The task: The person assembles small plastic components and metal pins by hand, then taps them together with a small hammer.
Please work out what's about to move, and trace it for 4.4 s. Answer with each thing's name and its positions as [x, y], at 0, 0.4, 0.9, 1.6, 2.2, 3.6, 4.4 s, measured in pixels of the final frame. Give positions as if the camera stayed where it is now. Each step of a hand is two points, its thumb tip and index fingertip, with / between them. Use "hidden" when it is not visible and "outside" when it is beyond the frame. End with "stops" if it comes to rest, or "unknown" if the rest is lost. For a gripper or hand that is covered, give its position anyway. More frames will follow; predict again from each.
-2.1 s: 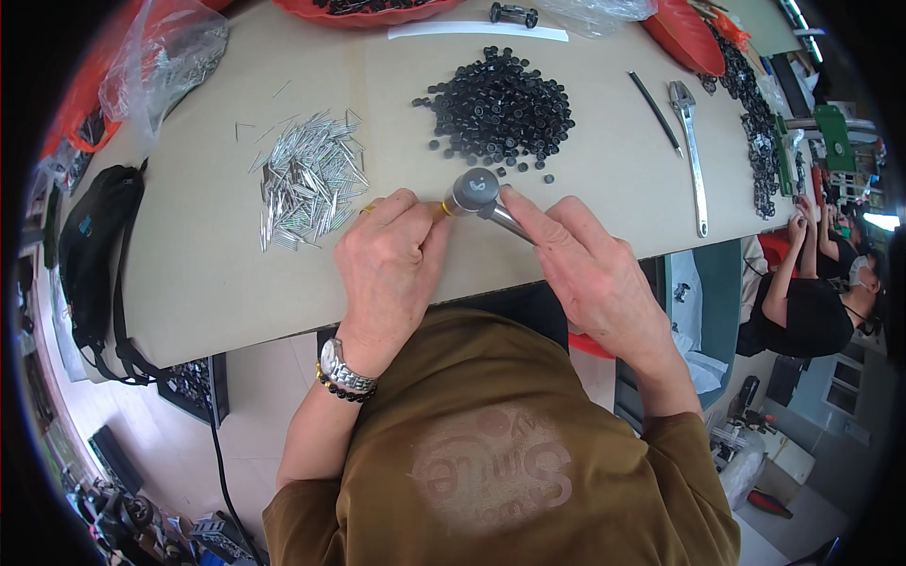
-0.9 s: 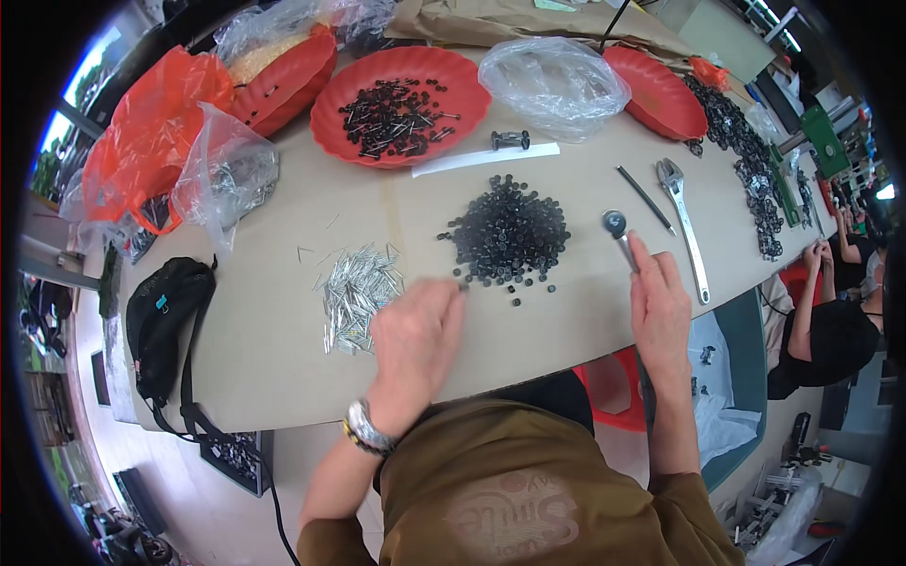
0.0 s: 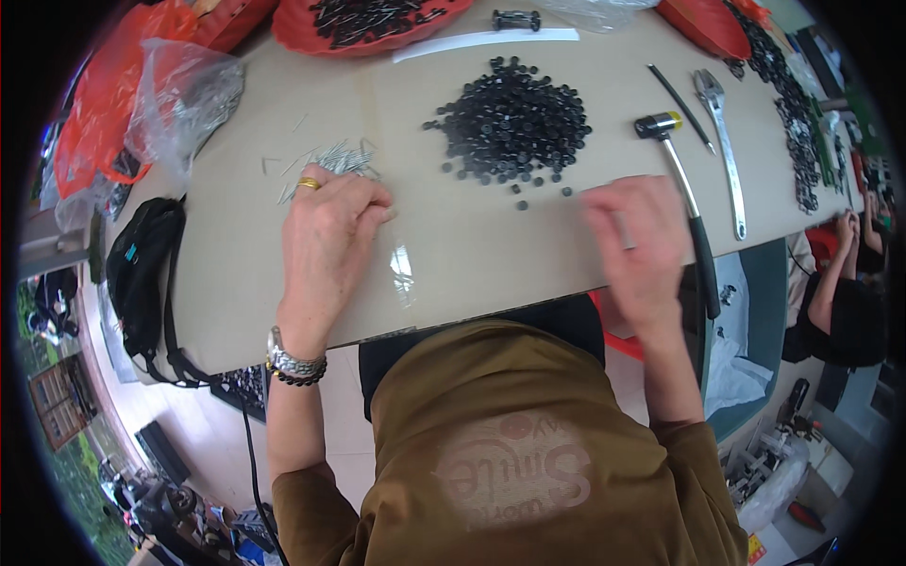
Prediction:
thin metal pin: hidden hidden [441, 172] [463, 210] hidden hidden hidden
small black plastic wheel: [522, 205] [516, 211] [503, 218] [503, 218] [497, 219] hidden hidden
small black plastic wheel: hidden hidden hidden hidden [568, 190] [508, 218] hidden
left hand: [379, 210]/[377, 205] [393, 200]/[391, 199] [421, 174]/[433, 167] [453, 207]/[452, 198] [482, 217]/[479, 211] [489, 218]/[496, 215] [491, 216]/[498, 211]
right hand: [596, 207]/[598, 194] [524, 218]/[524, 205] [533, 221]/[528, 202] [528, 228]/[527, 215] [596, 213]/[597, 198] [513, 220]/[520, 206] [517, 225]/[512, 213]

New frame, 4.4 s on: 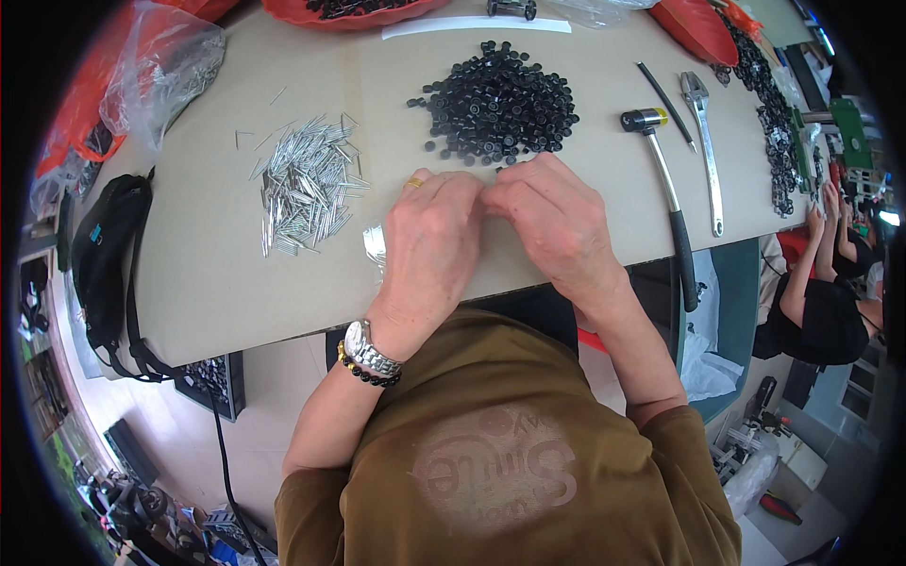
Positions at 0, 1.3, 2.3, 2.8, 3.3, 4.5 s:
small mallet with black and yellow head: [667, 181] [510, 206] [658, 160] [651, 161] [654, 159] [670, 187]
small black plastic wheel: hidden hidden [423, 167] [391, 85] hidden hidden
left hand: [469, 202]/[476, 197] [440, 197]/[439, 191] [423, 167]/[416, 162] [407, 85]/[414, 90] [354, 23]/[331, 10] [353, 158]/[369, 150]
right hand: [495, 211]/[492, 198] [547, 237]/[512, 179] [658, 179]/[661, 143] [650, 179]/[660, 148] [653, 172]/[660, 143] [478, 204]/[483, 198]

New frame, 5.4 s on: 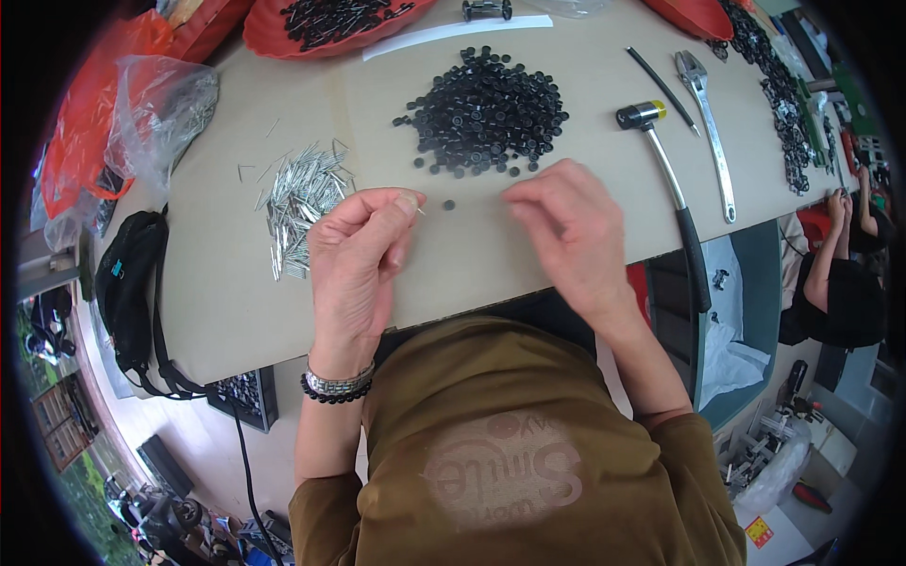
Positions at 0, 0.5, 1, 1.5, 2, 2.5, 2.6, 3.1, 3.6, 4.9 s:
thin metal pin: [419, 209] [404, 231] [448, 208] hidden hidden hidden hidden hidden hidden hidden
left hand: [402, 202]/[413, 199] [391, 211]/[402, 214] [439, 210]/[439, 205] [448, 216]/[446, 207] [443, 217]/[443, 208] [446, 220]/[448, 214] [446, 220]/[448, 216] [452, 221]/[457, 218] [455, 224]/[457, 219] [454, 229]/[456, 224]
right hand: [519, 209]/[519, 195] [461, 219]/[467, 209] [500, 198]/[499, 190] [644, 159]/[640, 148] [637, 159]/[634, 150] [528, 181]/[533, 171] [521, 177]/[529, 173] [533, 194]/[532, 190] [514, 202]/[516, 191] [489, 218]/[480, 206]

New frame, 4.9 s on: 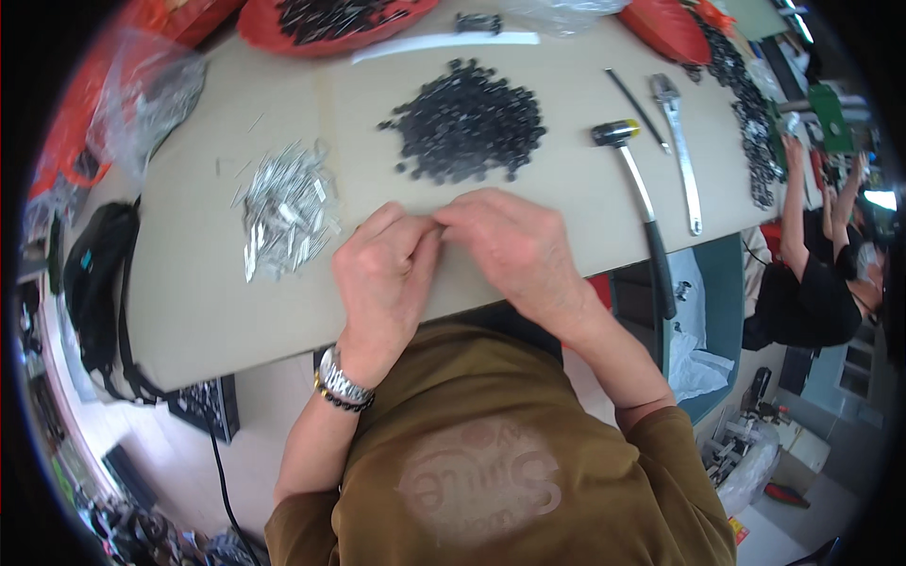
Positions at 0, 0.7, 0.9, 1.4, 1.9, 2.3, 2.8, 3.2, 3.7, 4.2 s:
small mallet with black and yellow head: [640, 188] [580, 193] [504, 235] [495, 230] [615, 171] [606, 149] [626, 196] stops
small black plastic wheel: hidden hidden hidden hidden hidden [451, 239] [410, 230] [435, 243] [445, 253] hidden
small black plastic wheel: hidden [437, 221] [436, 220] [434, 216] [432, 213] [415, 205] hidden hidden hidden hidden
left hand: [426, 235]/[429, 230] [424, 230]/[424, 230] [427, 230]/[427, 227] [429, 231]/[430, 226] [424, 224]/[421, 221] [433, 231]/[438, 235] [400, 230]/[405, 221] [424, 239]/[427, 230] stops
right hand: [462, 225]/[454, 212] [591, 217]/[576, 169] [529, 257]/[497, 206] [522, 254]/[490, 202] [617, 193]/[613, 150] [603, 189]/[610, 152] [513, 196]/[517, 183] [471, 238]/[480, 220] [440, 259]/[458, 245] [446, 243]/[460, 241]

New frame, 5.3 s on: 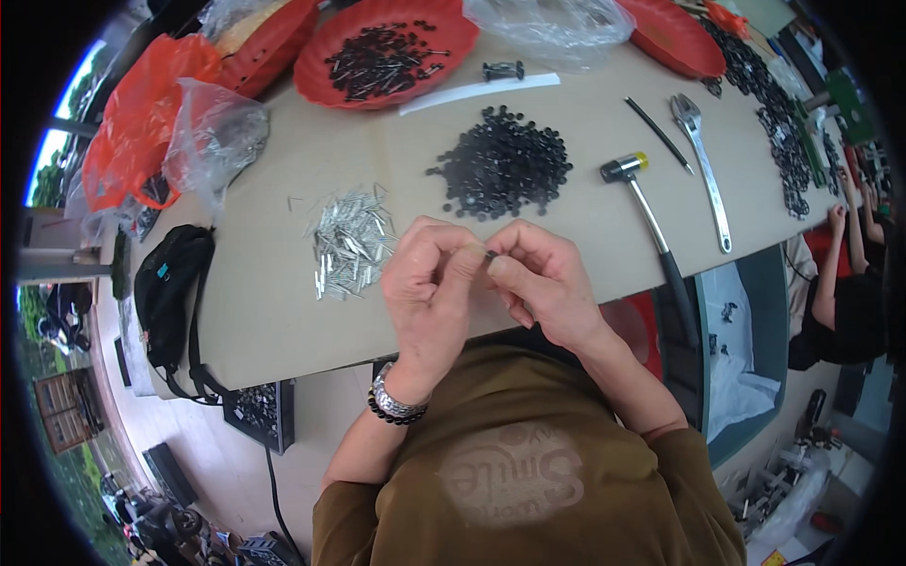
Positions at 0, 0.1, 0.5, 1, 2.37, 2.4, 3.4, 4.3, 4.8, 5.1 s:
thin metal pin: hidden hidden [489, 270] [492, 274] [495, 275] [495, 276] [485, 300] [486, 293] [486, 290] [489, 278]
left hand: [475, 244]/[471, 252] [478, 247]/[473, 255] [479, 256]/[476, 266] [482, 260]/[477, 268] [483, 273]/[478, 278] [483, 272]/[478, 278] [488, 309]/[474, 310] [477, 293]/[477, 294] [477, 295]/[480, 303] [477, 285]/[476, 296]
right hand: [488, 260]/[487, 261] [485, 268]/[489, 270] [486, 279]/[495, 276] [490, 283]/[495, 278] [494, 284]/[502, 270] [492, 286]/[502, 271] [488, 308]/[502, 302] [488, 290]/[492, 277] [491, 288]/[492, 286] [492, 275]/[499, 277]

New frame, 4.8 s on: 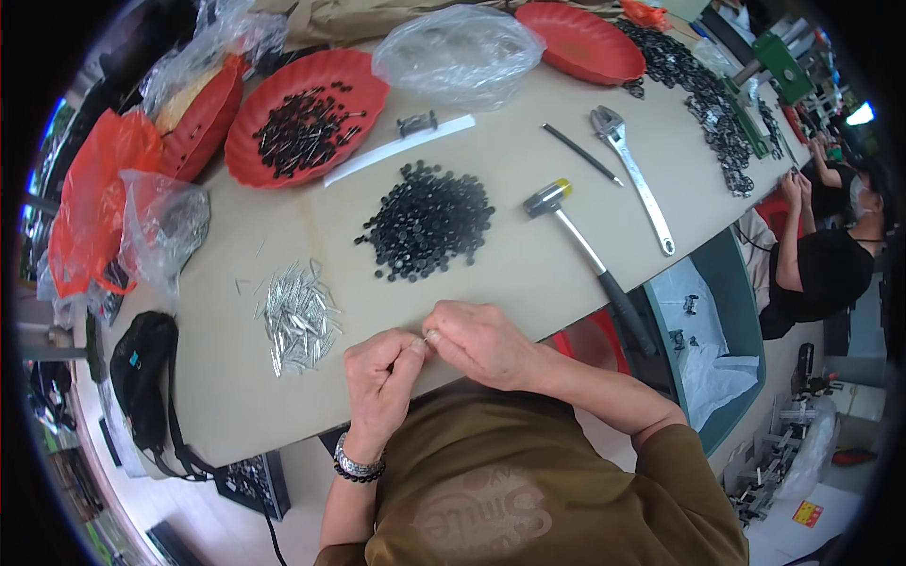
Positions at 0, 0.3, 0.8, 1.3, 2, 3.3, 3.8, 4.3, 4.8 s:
thin metal pin: [425, 338] [426, 326] [412, 346] [399, 326] [189, 127] hidden hidden hidden hidden
small black plastic wheel: hidden hidden [420, 342] [430, 308] [441, 296] [446, 306] [436, 305] [427, 310] hidden
red plastic dish: [204, 123] [204, 123] [204, 123] [204, 123] [204, 123] [189, 118] [185, 128] [190, 168] [190, 168]
left hand: [416, 345]/[422, 351] [415, 335]/[417, 345] [402, 348]/[399, 358] [389, 335]/[394, 343] [188, 133]/[185, 142] [218, 150]/[219, 161] [202, 167]/[202, 171] [206, 207]/[277, 193] [303, 332]/[392, 263]
right hand: [428, 336]/[430, 334] [427, 324]/[435, 324] [423, 350]/[434, 342] [432, 314]/[434, 322] [449, 302]/[457, 300] [456, 313]/[459, 307] [444, 315]/[449, 306] [448, 313]/[450, 297] [396, 350]/[399, 336]

